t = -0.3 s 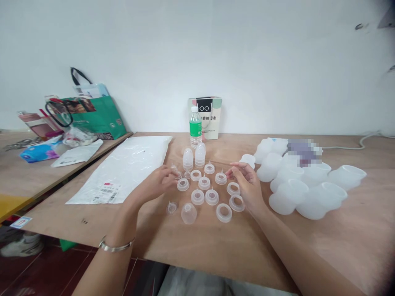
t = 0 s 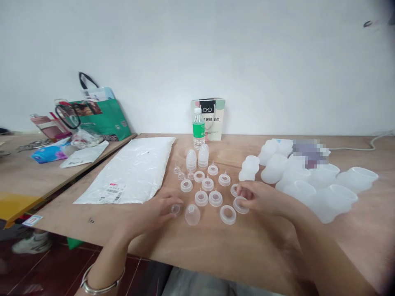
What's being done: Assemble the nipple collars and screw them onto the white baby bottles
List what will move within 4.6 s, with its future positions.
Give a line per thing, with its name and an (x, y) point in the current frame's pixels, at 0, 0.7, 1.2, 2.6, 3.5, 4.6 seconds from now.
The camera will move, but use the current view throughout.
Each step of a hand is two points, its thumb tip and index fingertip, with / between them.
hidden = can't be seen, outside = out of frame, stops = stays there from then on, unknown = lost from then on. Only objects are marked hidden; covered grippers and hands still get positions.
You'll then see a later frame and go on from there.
clear collar ring: (241, 205) (220, 176) (215, 178) (214, 182) (217, 184) (168, 183)
clear silicone nipple: (176, 209) (194, 156) (212, 172) (213, 181) (218, 183) (168, 180)
left hand: (176, 213)/(185, 206) (198, 164)/(199, 147) (210, 178)/(206, 172) (218, 190)/(219, 174) (221, 193)/(219, 176) (165, 187)/(169, 177)
right hand: (240, 199)/(239, 199) (230, 174)/(226, 177) (223, 177)/(218, 176) (222, 180)/(220, 180) (223, 180)/(223, 182) (229, 173)/(229, 176)

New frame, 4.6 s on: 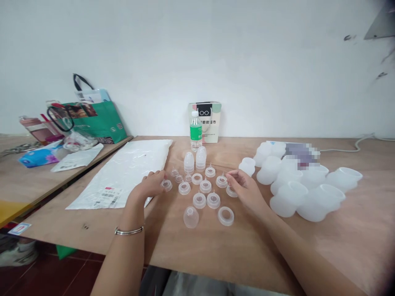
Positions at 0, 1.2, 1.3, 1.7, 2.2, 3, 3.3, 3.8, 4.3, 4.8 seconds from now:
clear collar ring: (232, 191) (222, 180) (223, 178) (215, 185) (213, 185) (214, 185) (215, 189) (213, 184) (211, 185) (220, 173)
clear silicone nipple: (179, 178) (180, 175) (179, 171) (210, 184) (211, 184) (214, 185) (215, 189) (212, 185) (212, 185) (224, 172)
left hand: (164, 189)/(167, 180) (182, 175)/(181, 170) (183, 171)/(183, 165) (207, 182)/(213, 181) (209, 182)/(207, 176) (220, 195)/(219, 178) (223, 197)/(220, 181) (219, 191)/(215, 177) (218, 191)/(214, 179) (207, 178)/(202, 161)
right hand: (227, 175)/(227, 178) (228, 174)/(224, 178) (229, 172)/(224, 176) (222, 178)/(219, 179) (220, 183)/(214, 180) (217, 188)/(218, 186) (216, 187)/(218, 188) (215, 188)/(217, 186) (216, 187)/(217, 186) (233, 173)/(234, 172)

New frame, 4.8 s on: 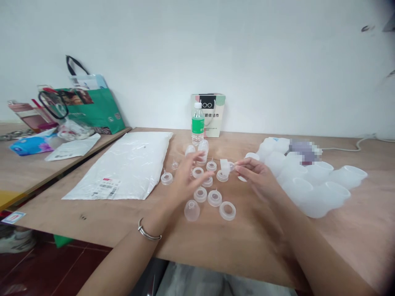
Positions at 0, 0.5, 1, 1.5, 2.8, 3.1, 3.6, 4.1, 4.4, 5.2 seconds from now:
clear collar ring: (225, 167) (241, 191) stops
clear collar ring: (197, 172) (197, 172) (197, 172) (197, 172) (205, 173) (210, 175) (211, 175) (209, 173) (213, 177) (211, 167)
clear silicone nipple: (230, 166) (240, 188) hidden hidden hidden hidden hidden hidden hidden hidden
clear silicone nipple: (189, 172) (189, 172) (187, 170) (189, 171) (200, 170) (209, 175) (211, 175) (210, 171) (214, 176) (216, 165)
left hand: (211, 172)/(205, 154) (183, 160)/(182, 164) (185, 167)/(188, 165) (189, 172)/(190, 171) (210, 178)/(201, 162) (219, 185)/(212, 170) (218, 182)/(211, 171) (216, 178)/(210, 170) (218, 184)/(213, 173) (214, 178)/(210, 161)
right hand: (238, 167)/(239, 166) (244, 189)/(242, 189) (208, 170)/(209, 172) (193, 175)/(197, 170) (213, 169)/(208, 170) (211, 179)/(211, 172) (215, 174)/(218, 173) (214, 177)/(216, 176) (216, 174)/(220, 176) (221, 162)/(221, 165)

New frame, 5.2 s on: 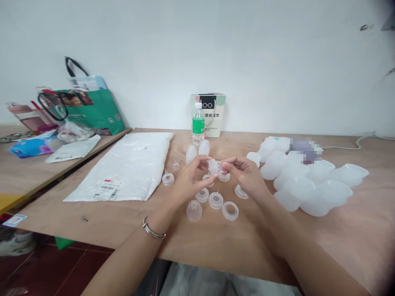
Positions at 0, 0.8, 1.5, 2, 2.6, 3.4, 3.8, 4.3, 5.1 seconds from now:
clear collar ring: (213, 167) (231, 188) stops
clear collar ring: (230, 211) (230, 211) (229, 215) (228, 208) (230, 163) (220, 172) (220, 172) (219, 170) (217, 178)
clear silicone nipple: (218, 165) (232, 186) stops
clear silicone nipple: (176, 166) (176, 166) (177, 165) (177, 163) (183, 150) (216, 167) (219, 170) (219, 170) (218, 178)
left hand: (217, 178)/(212, 161) (173, 151)/(174, 153) (180, 165)/(180, 162) (177, 165)/(177, 164) (183, 153)/(186, 144) (215, 175)/(215, 170) (220, 179)/(222, 172) (219, 180)/(221, 170) (222, 186)/(219, 171)
right hand: (223, 162)/(223, 165) (227, 175)/(230, 180) (226, 215)/(230, 211) (232, 216)/(223, 206) (237, 160)/(227, 157) (226, 171)/(218, 165) (226, 170)/(219, 168) (225, 173)/(221, 168) (220, 181)/(223, 180)

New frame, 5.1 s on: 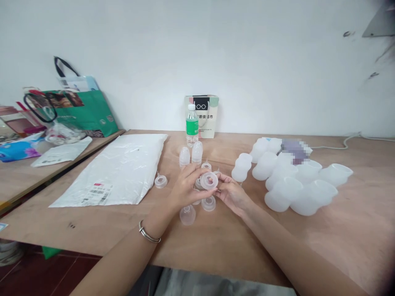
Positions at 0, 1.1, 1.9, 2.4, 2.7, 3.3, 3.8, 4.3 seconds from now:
clear collar with nipple: (185, 184) (185, 184) (185, 184) (185, 184) (185, 184) (183, 178) (203, 171) (205, 174)
clear collar ring: (209, 180) (208, 174) (225, 209) stops
clear silicone nipple: (210, 180) (213, 174) (226, 206) stops
white baby bottle: (283, 194) (283, 194) (283, 194) (283, 194) (278, 192) (238, 172) (225, 181) (228, 183)
left hand: (214, 187)/(211, 172) (209, 183)/(209, 168) (188, 166)/(197, 160) (190, 166)/(197, 161) (191, 171)/(198, 169) (188, 180)/(187, 174) (202, 170)/(203, 166) (207, 183)/(208, 167)
right hand: (211, 183)/(215, 181) (218, 174)/(218, 178) (227, 208)/(228, 210) (282, 193)/(307, 183) (269, 193)/(297, 180) (233, 181)/(239, 156) (223, 188)/(223, 171) (223, 191)/(225, 173)

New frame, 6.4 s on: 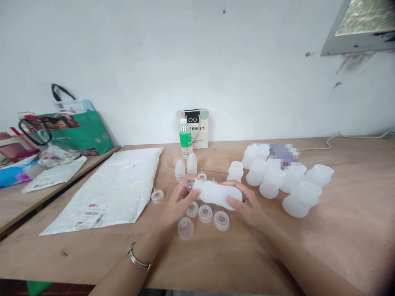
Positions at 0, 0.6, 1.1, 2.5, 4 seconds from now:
clear collar with nipple: (196, 189) (218, 161) (217, 162) (202, 179) (166, 153)
white baby bottle: (220, 195) (235, 175) (234, 176) (225, 190) (168, 161)
clear dome cap: (186, 229) (186, 229) (186, 229) (194, 175) (164, 148)
left hand: (200, 188)/(200, 184) (177, 172)/(179, 172) (186, 236)/(186, 214) (196, 174)/(198, 169) (170, 156)/(165, 143)
right hand: (225, 196)/(221, 189) (248, 171)/(234, 174) (247, 171)/(232, 175) (229, 189)/(227, 186) (256, 177)/(262, 169)

